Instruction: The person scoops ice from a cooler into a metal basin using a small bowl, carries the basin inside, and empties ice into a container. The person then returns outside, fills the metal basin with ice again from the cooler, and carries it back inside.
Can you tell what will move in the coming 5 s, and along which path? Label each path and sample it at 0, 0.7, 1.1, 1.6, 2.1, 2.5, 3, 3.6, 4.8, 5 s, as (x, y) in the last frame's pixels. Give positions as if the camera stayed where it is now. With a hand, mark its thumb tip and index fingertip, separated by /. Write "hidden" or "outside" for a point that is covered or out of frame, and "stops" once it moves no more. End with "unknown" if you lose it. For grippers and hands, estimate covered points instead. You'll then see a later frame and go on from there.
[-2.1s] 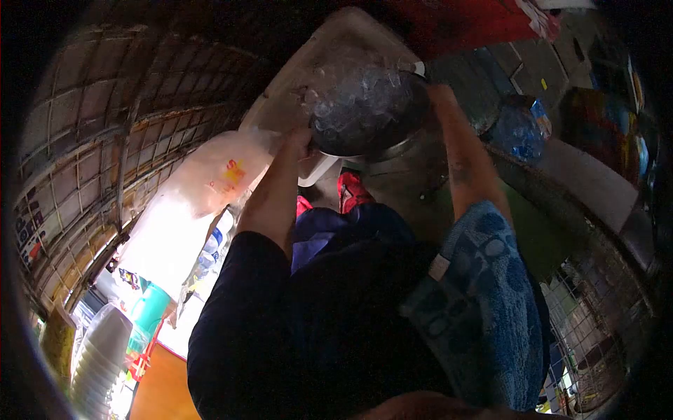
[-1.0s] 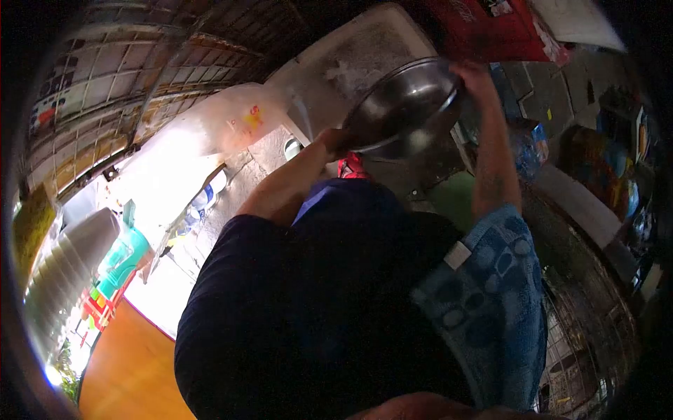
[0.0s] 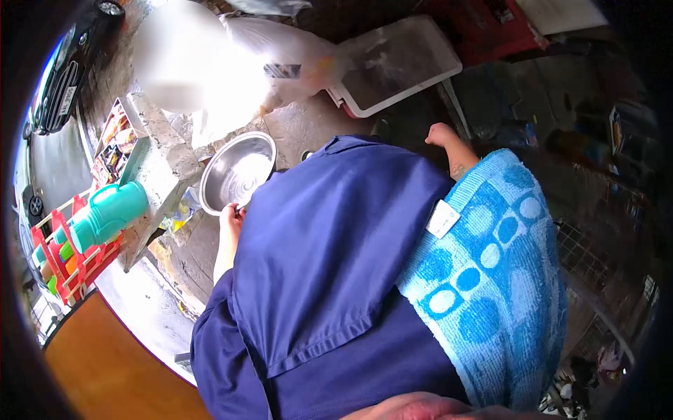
round metal basin: (238, 173) (239, 174) (203, 155) (208, 70) (193, 54) (151, 42) (181, 5) outside outside (523, 48)
left hand: (231, 207)/(235, 208) (225, 207)/(228, 207) (189, 167)/(188, 165) (153, 128)/(146, 121) (175, 147)/(172, 147) (138, 152)/(133, 151) (143, 68)/(141, 67) (156, 14)/(156, 12) outside (493, 13)/(491, 14)
right hand: (422, 140)/(427, 137) (406, 131)/(412, 127) (309, 118)/(308, 117) (359, 68)/(348, 59) (349, 45)/(350, 37) (401, 41)/(403, 38) (380, 65)/(381, 63) (409, 68)/(412, 69) (306, 145)/(306, 147) (282, 139)/(282, 141)

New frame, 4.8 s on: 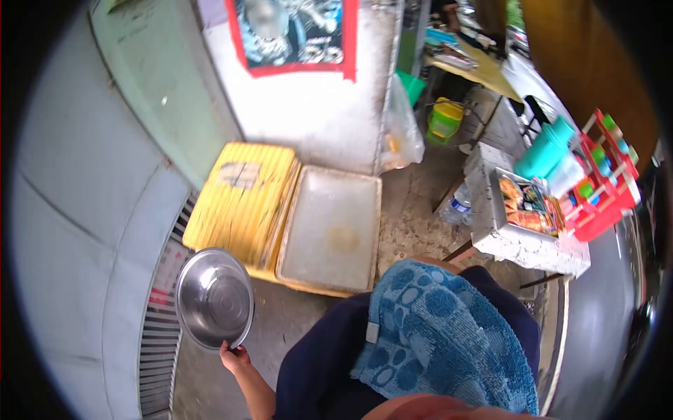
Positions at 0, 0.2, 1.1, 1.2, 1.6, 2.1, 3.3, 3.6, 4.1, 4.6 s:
round metal basin: (214, 299) (212, 254) (233, 207) stops
small white bowl: (342, 239) (342, 239) (289, 183) (281, 180) (289, 180) (293, 187) (263, 180) (254, 180) (254, 167) (282, 201)
left hand: (224, 336)/(225, 337) (217, 290)/(219, 291) (272, 250)/(268, 254) (278, 250)/(275, 255) stops
right hand: (403, 257)/(404, 257) (416, 269)/(416, 270) (336, 233)/(335, 228) (330, 233)/(330, 223) (346, 210)/(349, 198) (351, 213)/(351, 211) (330, 192)/(323, 191) (287, 171)/(282, 170) (255, 166)/(251, 149) (349, 232)/(352, 223)

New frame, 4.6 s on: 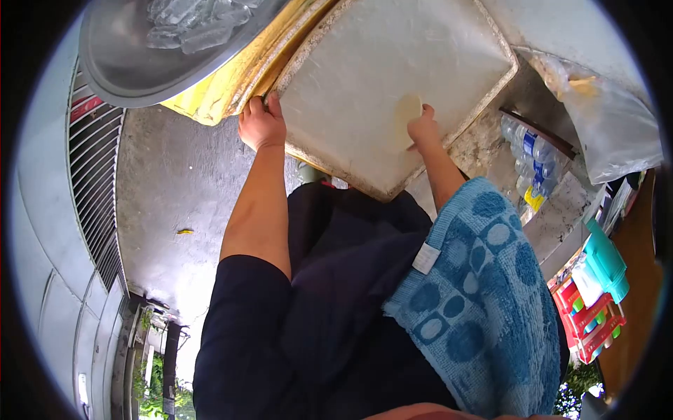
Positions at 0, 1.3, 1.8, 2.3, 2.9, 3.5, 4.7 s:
small white bowl: (407, 119) (361, 54) outside outside (404, 76) (395, 26) outside
right hand: (416, 117)/(426, 100) (385, 65)/(383, 43) outside outside (414, 77)/(424, 65) (399, 34)/(404, 19) outside

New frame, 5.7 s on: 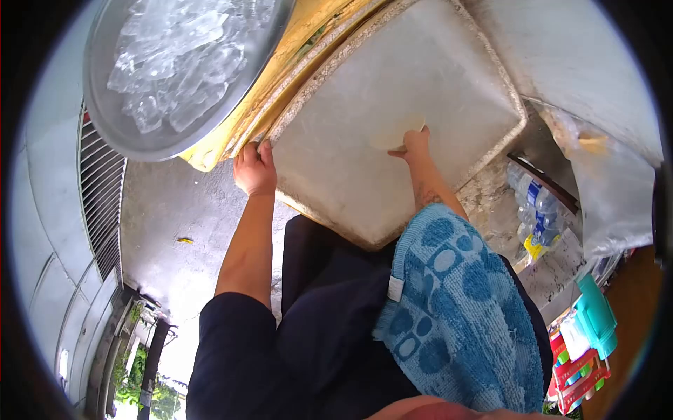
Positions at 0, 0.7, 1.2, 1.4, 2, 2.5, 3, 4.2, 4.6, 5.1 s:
round metal basin: (183, 63) (183, 63) (183, 63) (183, 63) (183, 63) (183, 63) (183, 63) (574, 272) (618, 296) (655, 238)
small white bowl: (404, 133) (369, 98) (368, 106) (384, 120) hidden (391, 30) (382, 187) hidden hidden hidden
left hand: (268, 139)/(259, 141) (266, 140)/(257, 142) (267, 138)/(258, 144) (268, 137)/(258, 145) (266, 138)/(255, 143) (267, 138)/(256, 142) (104, 151)/(115, 141) (531, 286)/(541, 257) (619, 289)/(624, 268) unknown
right hand: (409, 127)/(423, 118) (377, 100)/(377, 83) (392, 117)/(384, 91) (415, 134)/(407, 103) outside (446, 77)/(496, 16) (376, 61)/(374, 52) (576, 309)/(572, 303) (603, 325)/(600, 323) (640, 274)/(638, 276)

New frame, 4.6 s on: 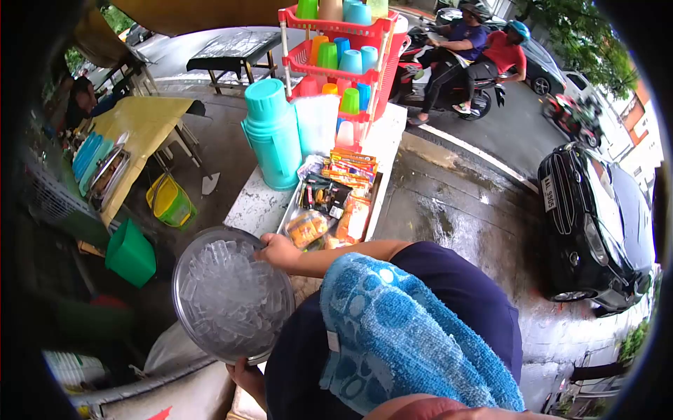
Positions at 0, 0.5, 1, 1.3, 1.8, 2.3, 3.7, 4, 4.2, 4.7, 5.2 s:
round metal basin: (233, 295) (172, 277) (125, 277) (115, 278) (113, 319) (112, 341) (120, 402) (117, 414) (114, 416) (123, 377) (120, 386)
left hand: (242, 355)/(232, 346) (178, 334)/(174, 328) (146, 311)/(144, 315) (133, 303)/(132, 306) (132, 334)/(133, 338) (126, 347)/(128, 347) (151, 331)/(159, 330) (167, 281)/(170, 275) (152, 304)/(157, 300) (129, 385)/(138, 382) (147, 383)/(147, 382)
right hand: (256, 252)/(259, 251) (192, 230)/(195, 225) (123, 232)/(121, 233) (107, 243)/(105, 246) (93, 292)/(94, 296) (92, 333)/(94, 335) (114, 409)/(116, 413) (110, 409)/(111, 412) (103, 404)/(103, 408) (105, 360)/(106, 367) (88, 372)/(90, 373)

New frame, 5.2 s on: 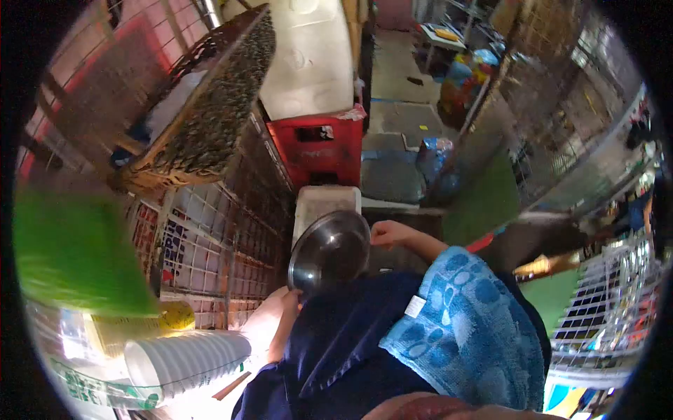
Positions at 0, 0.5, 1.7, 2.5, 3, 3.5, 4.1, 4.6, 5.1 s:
round metal basin: (329, 255) (303, 279) (305, 303) (301, 317) (303, 359) (306, 343) (295, 321) (287, 302) (290, 291)
white rectangular cooler lid: (307, 55) (320, 38) (338, 43) (343, 175) (319, 236) (325, 239) stops
left hand: (302, 288)/(302, 289) (291, 315)/(290, 317) (278, 336)/(278, 340) (268, 324)/(264, 327) (265, 363)/(264, 366) (271, 355)/(269, 357) (267, 334)/(259, 344) (263, 315)/(251, 315) (259, 305)/(254, 309)
right hand: (373, 236)/(374, 233) (357, 22)/(368, 16) (362, 1)/outside (378, 123)/(379, 112) (344, 208)/(345, 205) (355, 215)/(366, 212) (376, 216)/(377, 213) (415, 309)/(419, 308) (421, 328)/(424, 326)

